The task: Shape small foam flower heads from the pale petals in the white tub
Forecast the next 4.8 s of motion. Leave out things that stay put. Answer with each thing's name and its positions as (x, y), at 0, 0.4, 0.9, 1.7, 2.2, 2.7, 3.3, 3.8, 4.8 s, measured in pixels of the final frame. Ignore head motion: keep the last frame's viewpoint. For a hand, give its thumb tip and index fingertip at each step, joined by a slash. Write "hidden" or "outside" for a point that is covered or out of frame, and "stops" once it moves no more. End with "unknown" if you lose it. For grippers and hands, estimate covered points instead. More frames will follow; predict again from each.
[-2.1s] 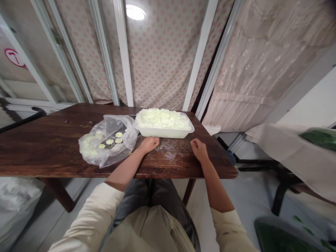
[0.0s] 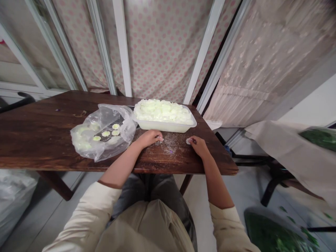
small translucent white scrap: (188, 141) (189, 141) (189, 141) (189, 141) (192, 134) (187, 99) (184, 99) hidden hidden
small pale foam petal: (161, 141) (161, 141) (163, 144) (161, 139) (164, 135) (166, 128) (168, 120) hidden hidden
left hand: (163, 140)/(162, 140) (161, 140)/(162, 142) (163, 145)/(160, 145) (162, 141)/(160, 142) (164, 136)/(161, 137) (171, 113)/(166, 117) (168, 122)/(169, 118) (168, 123)/(169, 123) (159, 116)/(160, 114)
right hand: (190, 140)/(188, 141) (190, 140)/(188, 141) (190, 140)/(188, 141) (190, 140)/(188, 141) (193, 133)/(192, 136) (186, 98)/(185, 100) (184, 101)/(183, 98) (181, 85)/(185, 80) (160, 107)/(159, 101)

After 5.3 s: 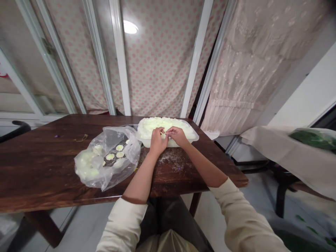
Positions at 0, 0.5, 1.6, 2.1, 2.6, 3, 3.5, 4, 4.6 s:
pale yellow foam flower piece: hidden hidden hidden hidden hidden (117, 137) (120, 132) (127, 130) (135, 127)
left hand: (166, 136)/(165, 130) (157, 138)/(163, 131) unknown
right hand: (166, 132)/(167, 132) (176, 132)/(176, 125) (176, 134)/(175, 129) (175, 134)/(174, 131) stops

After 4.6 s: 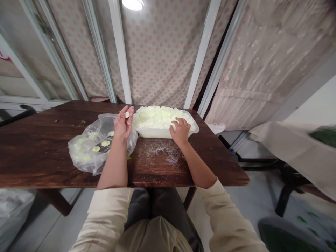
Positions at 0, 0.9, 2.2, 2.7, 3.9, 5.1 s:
pale yellow foam flower piece: (127, 115) (134, 117) (165, 133) (163, 130) (166, 132) (167, 128)
left hand: (121, 109)/(127, 107) (132, 110)/(136, 113) (167, 126)/(169, 135) (163, 121)/(164, 136) (170, 131)/(166, 140) (167, 129)/(168, 128)
right hand: (172, 126)/(171, 123) (171, 126)/(171, 123) (176, 121)/(177, 119) (163, 127)/(163, 129) (167, 128)/(169, 132) (168, 128)/(171, 129)

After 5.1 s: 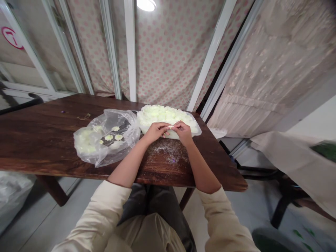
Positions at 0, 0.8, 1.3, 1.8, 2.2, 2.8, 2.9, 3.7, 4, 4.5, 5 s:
left hand: (171, 129)/(172, 127) (170, 130)/(166, 129) (168, 128)/(167, 127) (164, 122)/(161, 122) (160, 124)/(160, 124) (177, 131)/(174, 132) (176, 130)/(173, 132) (175, 128)/(172, 133) (175, 127)/(172, 131) (174, 126)/(172, 130) (172, 127)/(171, 129)
right hand: (172, 127)/(174, 128) (170, 129)/(173, 128) (171, 129)/(172, 127) (170, 129)/(172, 127) (178, 122)/(178, 126) (180, 122)/(178, 128) (183, 121)/(182, 125) (179, 123)/(179, 129) (180, 123)/(178, 124) (174, 125)/(175, 129) (172, 126)/(173, 131)

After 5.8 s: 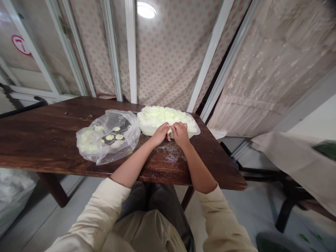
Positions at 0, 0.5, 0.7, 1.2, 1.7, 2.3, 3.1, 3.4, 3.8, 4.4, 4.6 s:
right hand: (171, 126)/(172, 131) (172, 124)/(172, 126) (174, 123)/(174, 126) (174, 122)/(175, 128) (180, 121)/(178, 126) (189, 119)/(189, 127) (187, 121)/(183, 123) (172, 126)/(171, 130) (174, 125)/(172, 128) stops

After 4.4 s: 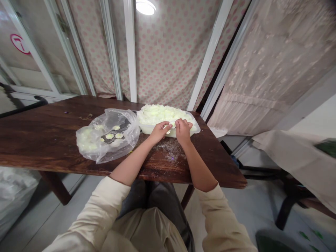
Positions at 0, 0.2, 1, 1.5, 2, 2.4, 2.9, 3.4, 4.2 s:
right hand: (176, 122)/(175, 125) (175, 122)/(174, 126) (174, 124)/(174, 121) (171, 125)/(170, 123) (172, 126)/(169, 122) (171, 125)/(169, 123) (179, 121)/(178, 120) (170, 127)/(170, 123) (169, 127)/(169, 123)

